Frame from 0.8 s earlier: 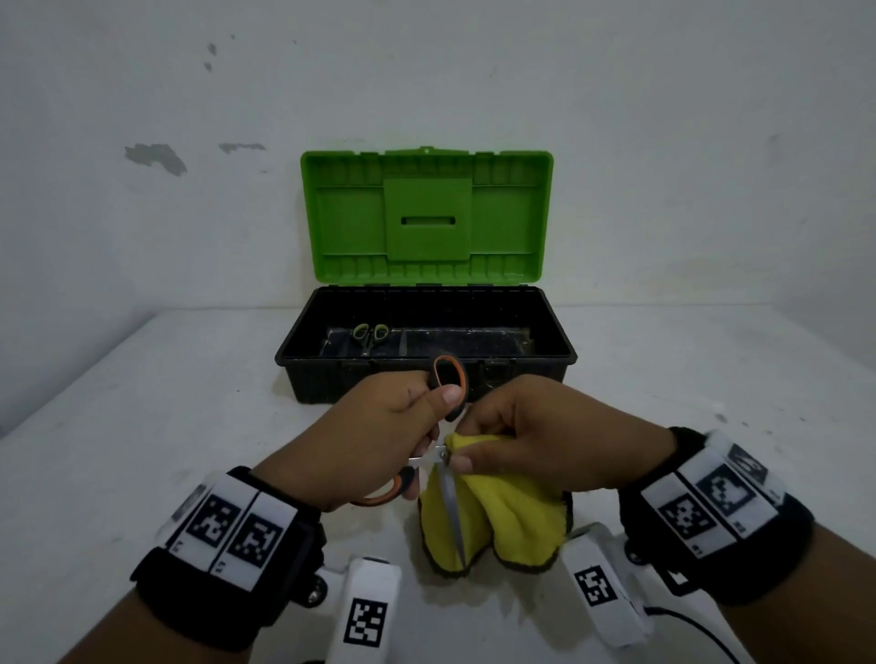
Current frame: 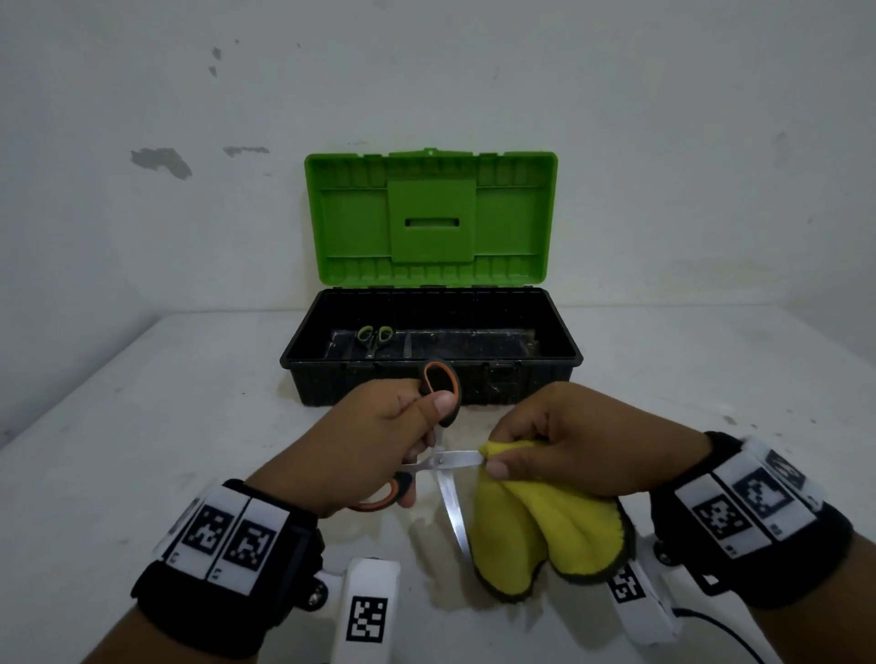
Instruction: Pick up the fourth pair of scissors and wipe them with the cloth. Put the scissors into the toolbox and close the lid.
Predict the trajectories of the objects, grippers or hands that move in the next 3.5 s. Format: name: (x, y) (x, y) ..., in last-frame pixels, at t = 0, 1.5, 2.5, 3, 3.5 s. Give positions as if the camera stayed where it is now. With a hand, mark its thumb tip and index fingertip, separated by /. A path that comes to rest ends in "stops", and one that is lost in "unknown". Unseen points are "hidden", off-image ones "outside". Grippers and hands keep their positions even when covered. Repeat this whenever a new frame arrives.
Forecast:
orange and black handled scissors: (438, 460) (438, 362) (435, 377) (430, 396) hidden
yellow cloth with dark edging: (543, 522) (586, 495) stops
left hand: (446, 395)/(426, 446) (395, 369)/(410, 364) (397, 409)/(394, 400) (385, 401)/(391, 380) unknown
right hand: (485, 463)/(490, 476) (464, 407)/(458, 444) (510, 359)/(481, 400) (485, 420)/(500, 459) unknown

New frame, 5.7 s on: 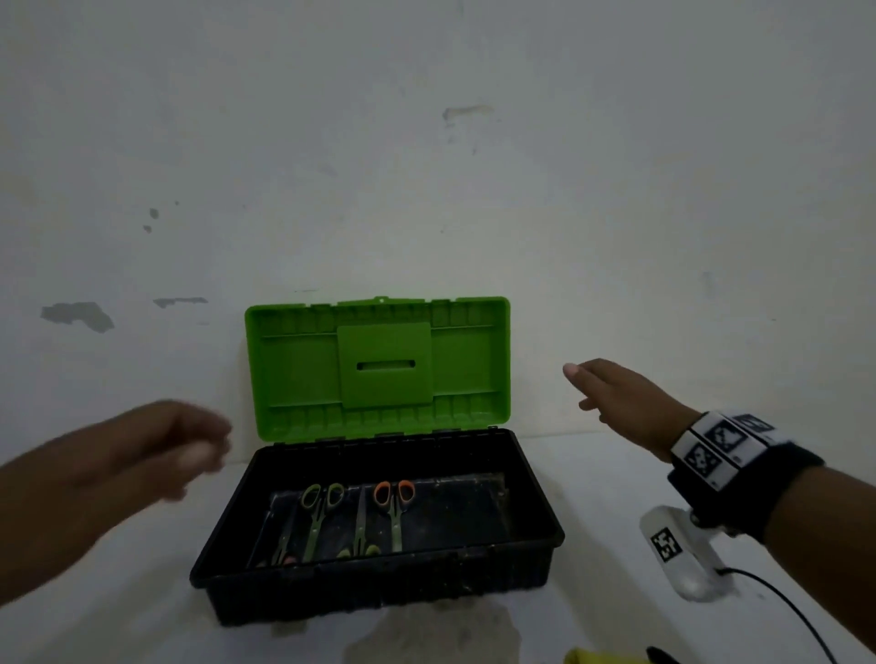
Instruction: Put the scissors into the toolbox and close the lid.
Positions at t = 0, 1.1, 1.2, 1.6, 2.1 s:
green toolbox lid: (383, 367) (381, 367) (381, 372) (381, 412) (386, 486)

